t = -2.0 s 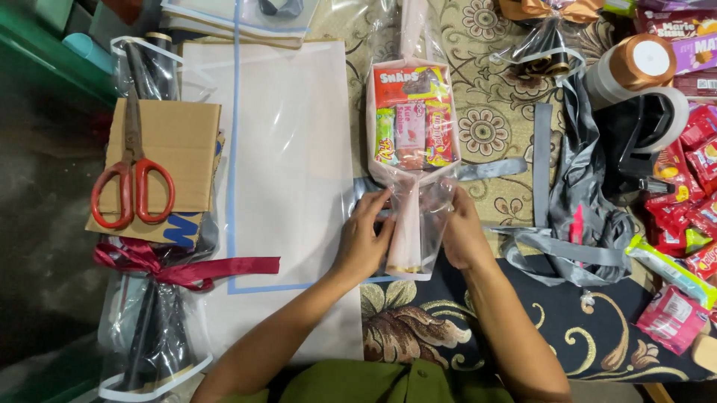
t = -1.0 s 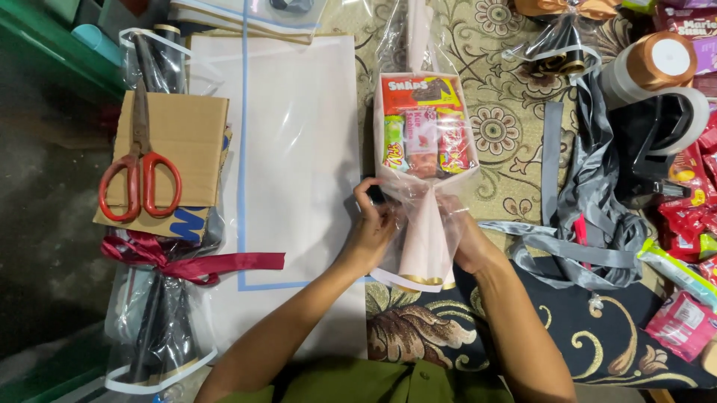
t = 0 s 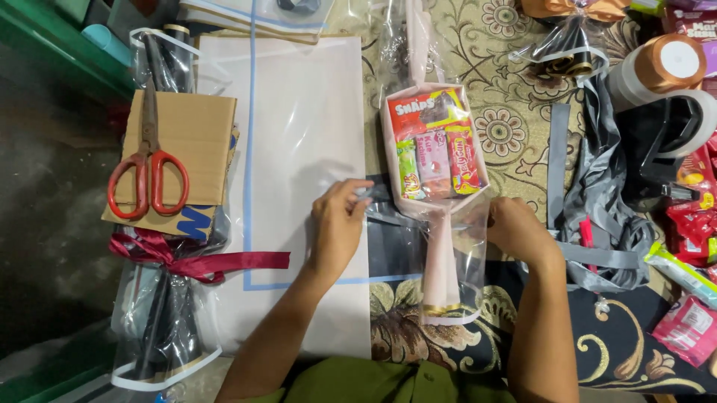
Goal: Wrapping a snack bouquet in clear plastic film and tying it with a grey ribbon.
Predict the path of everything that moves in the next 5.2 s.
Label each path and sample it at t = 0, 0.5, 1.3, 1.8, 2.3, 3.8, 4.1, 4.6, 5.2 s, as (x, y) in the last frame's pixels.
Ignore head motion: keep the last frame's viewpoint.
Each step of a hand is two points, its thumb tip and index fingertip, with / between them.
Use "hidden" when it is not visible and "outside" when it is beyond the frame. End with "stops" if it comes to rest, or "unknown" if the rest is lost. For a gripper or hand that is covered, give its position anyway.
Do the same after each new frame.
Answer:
grey satin ribbon: (392, 213) (374, 211) (477, 207) (376, 176) (372, 165) (492, 199) (483, 196) (456, 167) (451, 157)
left hand: (370, 204)/(374, 188) (271, 163)/(269, 155) (365, 156)/(391, 134) (343, 142)/(333, 111) (379, 194)/(363, 192) (440, 139)/(438, 131) (452, 136)/(458, 127) (465, 171)/(470, 159) (460, 145)/(463, 151)
right hand: (469, 234)/(470, 229) (495, 243)/(495, 230) (503, 168)/(489, 152) (548, 181)/(552, 143) (486, 163)/(488, 147) (529, 152)/(528, 121) (488, 167)/(473, 144) (466, 158)/(447, 153) (484, 159)/(469, 148)

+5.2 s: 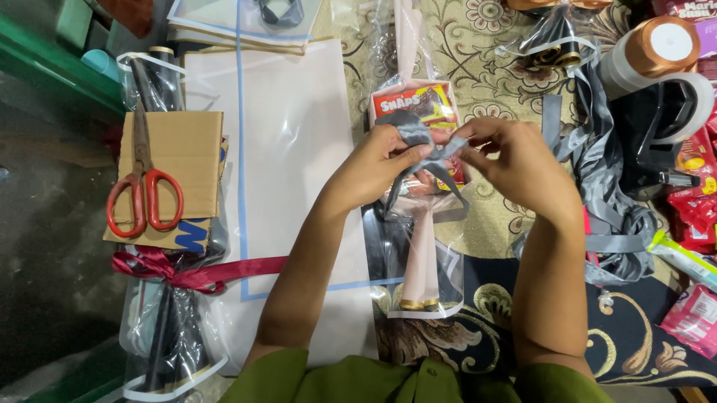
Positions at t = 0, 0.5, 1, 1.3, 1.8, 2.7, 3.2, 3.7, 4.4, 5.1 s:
grey satin ribbon: (431, 157) (422, 172) (417, 177) (421, 149) (425, 153) (421, 203) (415, 207) (415, 208) (412, 203) (405, 212)
left hand: (440, 144)/(445, 149) (433, 140)/(428, 148) (425, 143)/(416, 151) (434, 146)/(425, 155) (411, 141)/(389, 154) (410, 221)/(393, 218) (402, 226)/(391, 214) (380, 229)/(377, 223) (337, 201)/(340, 202) (358, 206)/(353, 215)
right hand: (466, 157)/(451, 146) (441, 190)/(455, 174) (435, 207)/(431, 172) (434, 180)/(435, 162) (476, 182)/(475, 163) (461, 206)/(458, 235) (444, 215)/(437, 210) (469, 198)/(473, 185) (511, 208)/(506, 206) (481, 212)/(475, 213)

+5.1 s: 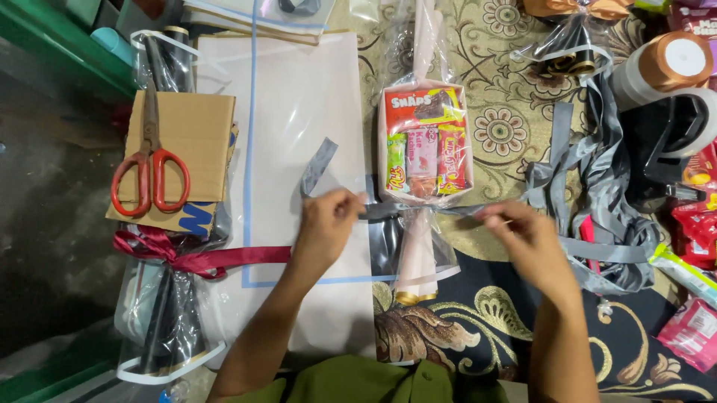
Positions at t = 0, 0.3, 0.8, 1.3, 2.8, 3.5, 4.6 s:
left hand: (366, 201)/(360, 210) (414, 258)/(409, 230) (397, 218)/(385, 218) (401, 211)/(403, 209) (376, 218)/(392, 202) (385, 208)/(395, 199) (368, 191)/(375, 213)
right hand: (489, 214)/(482, 215) (431, 268)/(433, 248) (442, 219)/(448, 205) (434, 220)/(434, 206) (430, 230)/(430, 227) (433, 219)/(435, 224) (443, 231)/(458, 223)

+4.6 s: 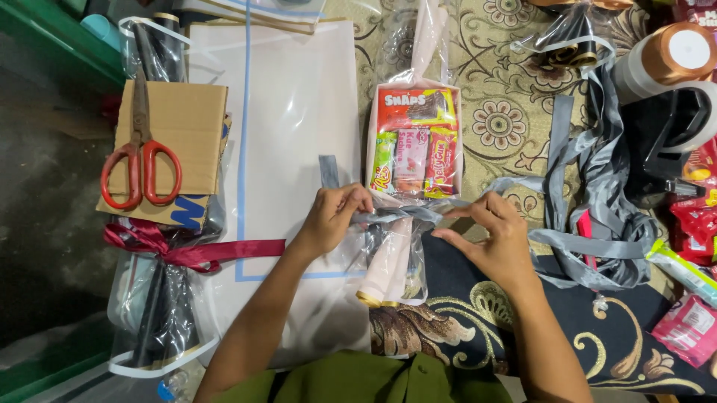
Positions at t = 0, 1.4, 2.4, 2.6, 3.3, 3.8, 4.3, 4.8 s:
grey satin ribbon: (406, 213) (417, 202) (407, 199) (405, 201) (415, 204) (415, 202) (410, 205) (408, 207)
left hand: (362, 188)/(370, 210) (386, 227)/(379, 210) (300, 184)/(308, 185) (298, 178)/(306, 165) (400, 208)/(404, 204) (398, 200)/(400, 198) (369, 193)/(368, 195) (364, 201)/(354, 211)
right hand: (438, 228)/(454, 220) (462, 209)/(471, 200) (521, 213)/(513, 214) (526, 196)/(516, 192) (403, 271)/(395, 271) (434, 222)/(441, 211) (476, 216)/(471, 214) (474, 238)/(468, 237)

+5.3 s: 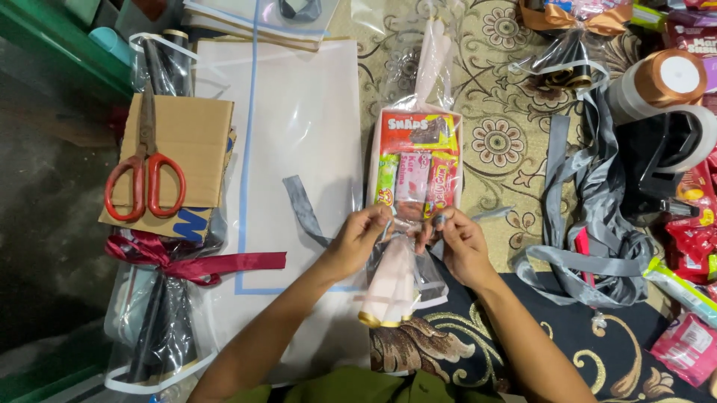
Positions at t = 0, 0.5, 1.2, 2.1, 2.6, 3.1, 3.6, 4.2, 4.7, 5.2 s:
pink snack bouquet in clear film: (416, 168) (416, 168) (416, 168) (416, 168) (416, 168) (416, 168) (416, 168) (412, 182) (408, 195) (405, 188)
grey satin ribbon: (408, 227) (412, 232) (412, 242) (416, 232) (410, 249) (412, 250) (411, 248) (408, 241) stops
left hand: (385, 213)/(389, 231) (404, 230)/(423, 224) (408, 240)/(401, 235) (406, 237)/(405, 248) (335, 194)/(343, 177) (391, 245)/(389, 239) (396, 252)/(391, 246) (391, 228)/(435, 225) (395, 218)/(410, 199) (407, 280)/(395, 264)
right hand: (444, 222)/(437, 229) (425, 230)/(411, 211) (415, 262)/(419, 222) (429, 231)/(432, 210) (498, 228)/(499, 192) (456, 241)/(456, 240) (433, 249)/(436, 250) (435, 293)/(447, 281) (440, 321)/(439, 295) (428, 264)/(421, 259)

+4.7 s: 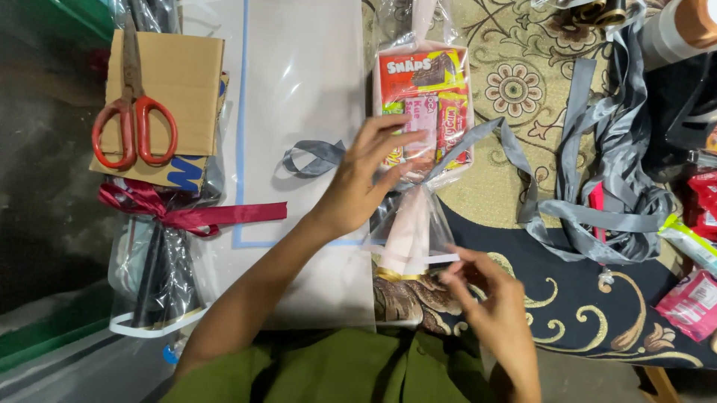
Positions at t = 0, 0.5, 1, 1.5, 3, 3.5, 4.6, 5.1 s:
left hand: (403, 163)/(419, 141) (412, 230)/(401, 217) (378, 227)/(389, 223) (381, 233)/(395, 219) (389, 233)/(384, 197) (396, 227)/(398, 216) (381, 214)/(382, 206) (389, 208)/(392, 182)
right hand: (445, 271)/(445, 247) (434, 216)/(427, 212) (433, 234)/(433, 217) (448, 218)/(433, 220) (449, 219)/(445, 189) (425, 220)/(417, 204) (459, 348)/(454, 353) (432, 196)/(434, 202)

